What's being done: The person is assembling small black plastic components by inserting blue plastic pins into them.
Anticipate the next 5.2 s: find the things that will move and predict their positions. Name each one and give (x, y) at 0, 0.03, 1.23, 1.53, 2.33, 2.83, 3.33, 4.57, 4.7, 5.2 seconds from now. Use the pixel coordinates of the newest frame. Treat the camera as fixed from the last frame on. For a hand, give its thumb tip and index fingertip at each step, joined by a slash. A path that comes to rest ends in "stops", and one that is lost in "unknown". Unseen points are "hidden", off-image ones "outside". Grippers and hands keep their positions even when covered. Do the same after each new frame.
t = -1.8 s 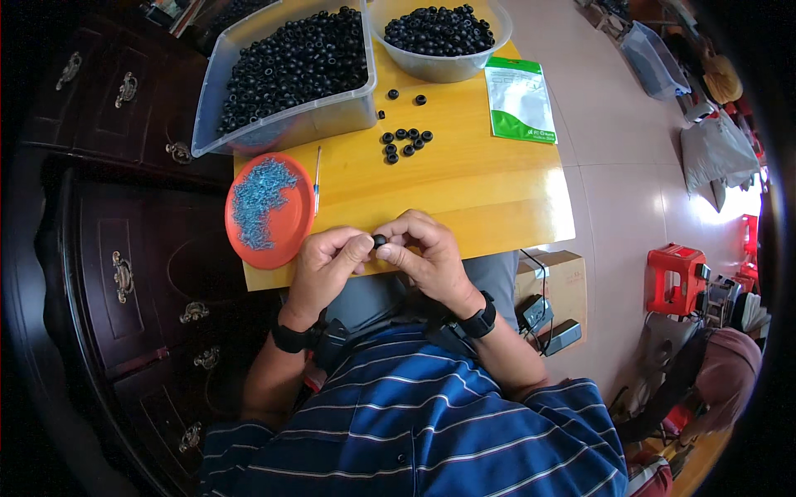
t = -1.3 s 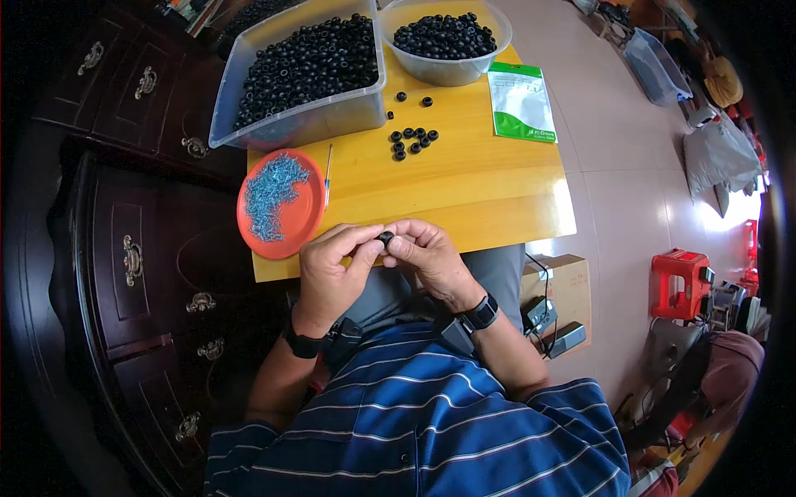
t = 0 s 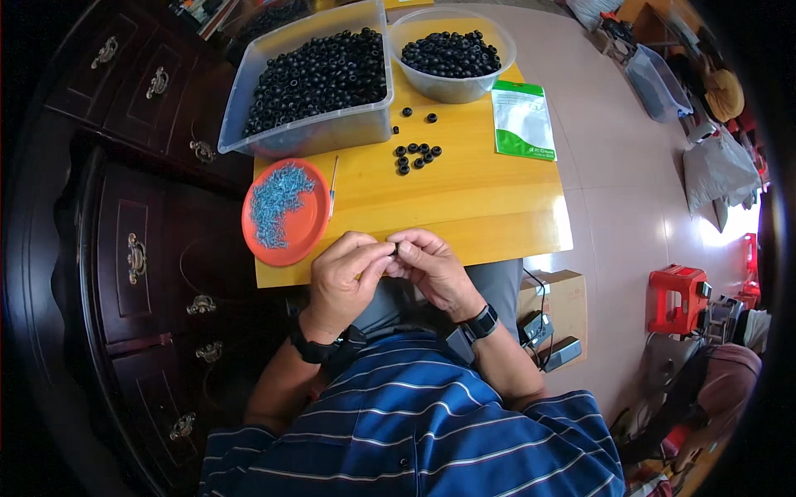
small black plastic ring: (396, 248) (395, 248) (382, 267) (382, 270) (384, 270) (385, 268) (378, 263) (383, 263) (386, 259) (392, 251)
left hand: (384, 257)/(389, 246) (384, 257)/(389, 246) (379, 276)/(383, 255) (381, 278)/(384, 257) (386, 286)/(390, 258) (387, 281)/(386, 256) (380, 276)/(380, 251) (391, 275)/(386, 252) (394, 270)/(388, 249) (401, 262)/(396, 239)
right hand: (406, 244)/(392, 238) (406, 245)/(392, 238) (393, 259)/(377, 261) (390, 257)/(380, 271) (386, 270)/(379, 281) (394, 254)/(386, 271) (387, 250)/(384, 271) (393, 255)/(385, 267) (396, 251)/(388, 262) (402, 240)/(394, 252)

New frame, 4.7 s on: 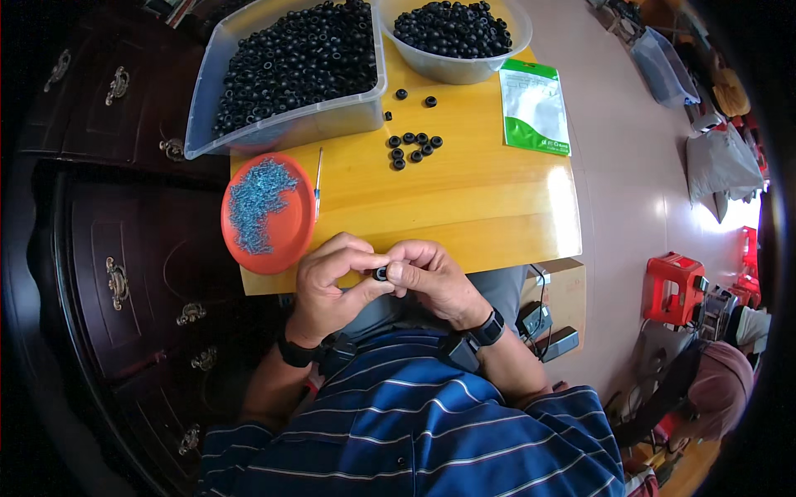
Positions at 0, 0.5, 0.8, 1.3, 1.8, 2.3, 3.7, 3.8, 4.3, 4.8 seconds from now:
small black plastic ring: (381, 273) (387, 263) (386, 262) (460, 69) hidden hidden hidden hidden hidden hidden
handful of black plastic rings: hidden hidden hidden hidden hidden hidden hidden hidden (340, 91) (328, 60)
left hand: (390, 284)/(383, 262) (397, 274)/(391, 250) (394, 273)/(386, 248) (377, 271)/(375, 256) (380, 256)/(377, 253) (379, 262)/(377, 250) (309, 120)/(301, 122) (305, 122)/(297, 123) (306, 122)/(298, 122) (311, 124)/(299, 114)
right hand: (392, 266)/(383, 276) (398, 253)/(390, 264) (392, 252)/(386, 267) (470, 70)/(466, 74) (336, 68)/(334, 61) (323, 98)/(335, 79) (333, 106)/(347, 111) (333, 107)/(344, 113) (320, 91)/(336, 88) (302, 48)/(301, 62)

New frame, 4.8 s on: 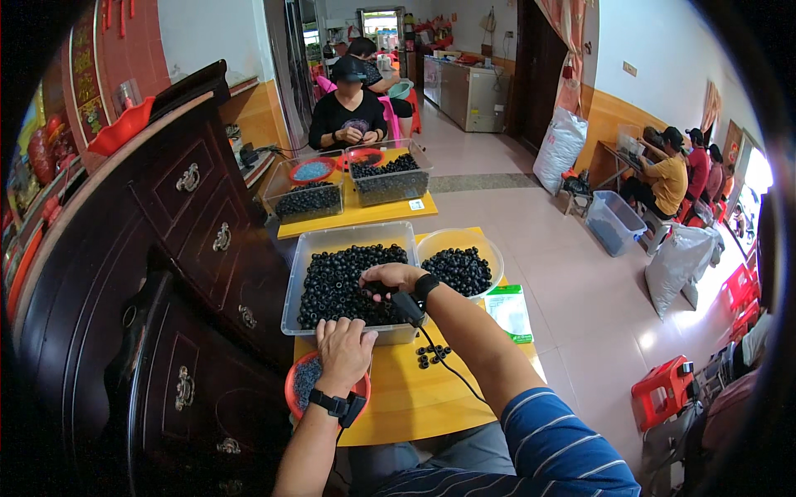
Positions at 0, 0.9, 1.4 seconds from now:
handful of black plastic rings: (377, 290) (474, 339) (480, 357)
left hand: (372, 334)/(363, 326) (440, 398)/(420, 364) (453, 367)/(446, 337)
right hand: (361, 277)/(359, 287) (465, 315)/(458, 326) (478, 333)/(467, 341)

